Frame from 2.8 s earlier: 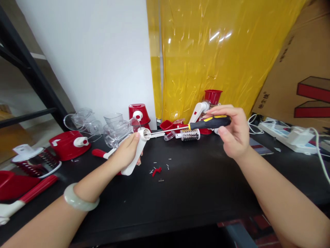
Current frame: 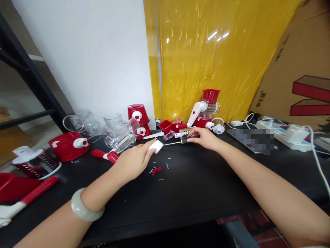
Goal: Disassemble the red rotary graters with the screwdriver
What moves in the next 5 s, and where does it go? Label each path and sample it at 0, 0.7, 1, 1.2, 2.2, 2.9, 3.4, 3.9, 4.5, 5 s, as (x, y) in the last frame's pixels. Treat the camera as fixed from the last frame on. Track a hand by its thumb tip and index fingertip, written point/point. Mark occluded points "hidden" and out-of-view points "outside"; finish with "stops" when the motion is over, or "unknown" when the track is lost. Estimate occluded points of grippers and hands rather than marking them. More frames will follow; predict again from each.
black and yellow screwdriver: (184, 141) (188, 145) (191, 147) stops
white crank handle with red grip: (152, 149) (145, 145) (144, 145) (144, 146) (140, 152) (141, 162) (146, 160) (144, 159) (149, 145) (153, 147)
flat white crank cover: hidden hidden hidden hidden (138, 158) (142, 165) (148, 163) (146, 162) hidden hidden
left hand: (153, 149)/(156, 141) (147, 141)/(147, 148) (146, 140)/(146, 148) (146, 141)/(146, 149) (145, 138)/(146, 146) (149, 140)/(149, 145) (147, 142)/(154, 144) (147, 139)/(151, 145) (151, 153)/(151, 138) (153, 157)/(156, 134)
right hand: (187, 140)/(190, 137) (163, 144)/(159, 145) (152, 142)/(152, 143) (151, 143)/(152, 144) (162, 146)/(161, 147) (154, 151)/(156, 144) (154, 149)/(154, 144) (156, 146)/(156, 145) (155, 142)/(155, 150) (155, 145)/(153, 151)

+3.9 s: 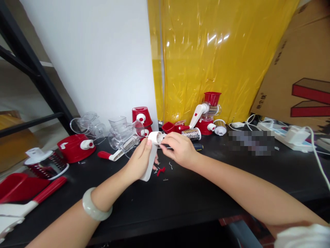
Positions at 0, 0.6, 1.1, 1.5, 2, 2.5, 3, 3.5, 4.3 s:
white crank handle with red grip: (150, 159) (155, 146) (159, 148) (156, 148) (155, 146) (151, 159) (149, 163) stops
left hand: (153, 140)/(156, 146) (157, 154)/(157, 139) (159, 157)/(161, 136) (159, 154)/(158, 142) (159, 153)/(158, 139) (152, 142)/(156, 137) (145, 135)/(156, 147) (145, 134)/(153, 144) (148, 134)/(153, 141)
right hand: (162, 147)/(162, 146) (160, 143)/(161, 151) (160, 146)/(159, 152) (159, 145)/(161, 151) (160, 143)/(164, 150) (161, 145)/(162, 143) (150, 145)/(154, 144) (147, 146)/(153, 142) (151, 142)/(156, 144)

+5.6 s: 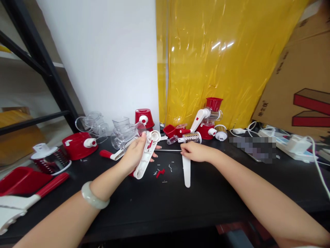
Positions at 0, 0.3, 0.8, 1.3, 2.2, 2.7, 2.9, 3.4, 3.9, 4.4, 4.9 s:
white crank handle with red grip: (145, 156) (147, 156) (144, 162) (150, 160) (152, 158) (152, 159) (152, 159) (152, 161) (152, 157) (161, 149) (156, 155)
small red plastic latch: (150, 145) (152, 146) hidden hidden hidden hidden hidden hidden hidden (163, 138) (157, 144)
left hand: (148, 132)/(157, 141) (151, 134)/(158, 144) (155, 138)/(158, 148) (160, 148)/(161, 150) (160, 149)/(160, 155) (160, 149)/(161, 153) (160, 150)/(161, 153) (160, 153)/(163, 152) (161, 148)/(161, 153) (164, 152)/(159, 139) (160, 145)/(158, 141)
right hand: (182, 154)/(187, 155) (179, 148)/(178, 149) (152, 153)/(153, 152) (159, 153)/(159, 152) (160, 154)/(159, 153) (158, 158)/(158, 152) (158, 156)/(160, 154) (159, 159)/(161, 159) (160, 150)/(162, 152) (162, 144)/(165, 145) (160, 151)/(159, 152)

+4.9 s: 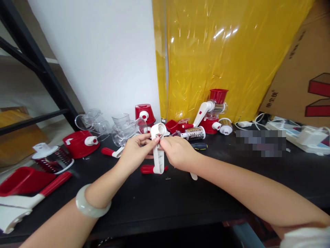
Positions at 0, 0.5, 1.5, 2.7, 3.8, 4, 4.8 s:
white crank handle with red grip: (158, 152) (152, 152) (150, 145) (157, 148) (160, 148) (160, 147) (188, 120)
small red plastic latch: (159, 140) (152, 139) (150, 136) hidden hidden hidden (163, 161)
left hand: (161, 141)/(159, 137) (154, 139)/(150, 140) (152, 139)/(148, 135) (163, 145)/(161, 139) (160, 141)/(161, 138) (161, 142)/(161, 139) (162, 159)/(162, 161)
right hand: (162, 147)/(161, 149) (157, 154)/(157, 158) (176, 166)/(173, 166) (165, 145)/(164, 145) (158, 152)/(164, 144) (158, 149)/(161, 144) (187, 117)/(191, 113)

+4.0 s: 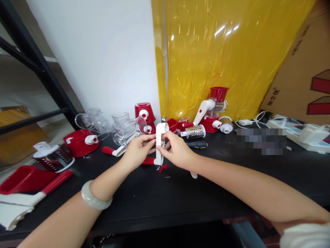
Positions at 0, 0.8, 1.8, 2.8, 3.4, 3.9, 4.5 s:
white crank handle with red grip: (159, 145) (188, 118) (154, 142) (144, 149) (144, 148) (146, 145) (145, 143)
left hand: (160, 140)/(160, 138) (162, 158)/(161, 159) (152, 156)/(147, 158) (137, 162)/(136, 161) (131, 157)/(133, 159) (139, 156)/(136, 155) (147, 152)/(140, 154)
right hand: (158, 148)/(161, 142) (187, 115)/(191, 111) (151, 137)/(155, 136) (149, 145)/(149, 147) (168, 146)/(169, 146) (177, 118)/(177, 119) (208, 93)/(221, 87)

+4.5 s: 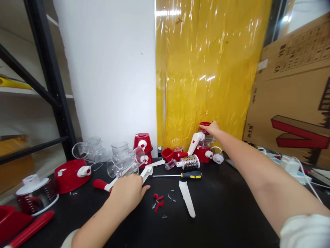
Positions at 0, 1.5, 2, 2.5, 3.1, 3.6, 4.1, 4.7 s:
white crank handle with red grip: (145, 174) (141, 184) stops
flat white crank cover: (187, 198) (187, 198) (190, 195) (194, 192) (103, 205) (82, 198) (86, 199) (88, 197)
assembled red rotary grater: (203, 143) (211, 115) (213, 139) (216, 161) (211, 166) (206, 167) (204, 168) (200, 168)
left hand: (146, 184)/(138, 188) (161, 176)/(161, 171) (199, 224)/(207, 219) (200, 204)/(203, 206) (68, 245)/(88, 238) (68, 214)/(79, 205) (86, 209)/(96, 206) (101, 201)/(104, 192)
right hand: (200, 126)/(210, 121) (210, 94)/(224, 88) (205, 112)/(216, 107) (208, 129)/(218, 124) (204, 135)/(221, 130) (198, 140)/(217, 134) (196, 138)/(214, 134) (192, 136)/(209, 133)

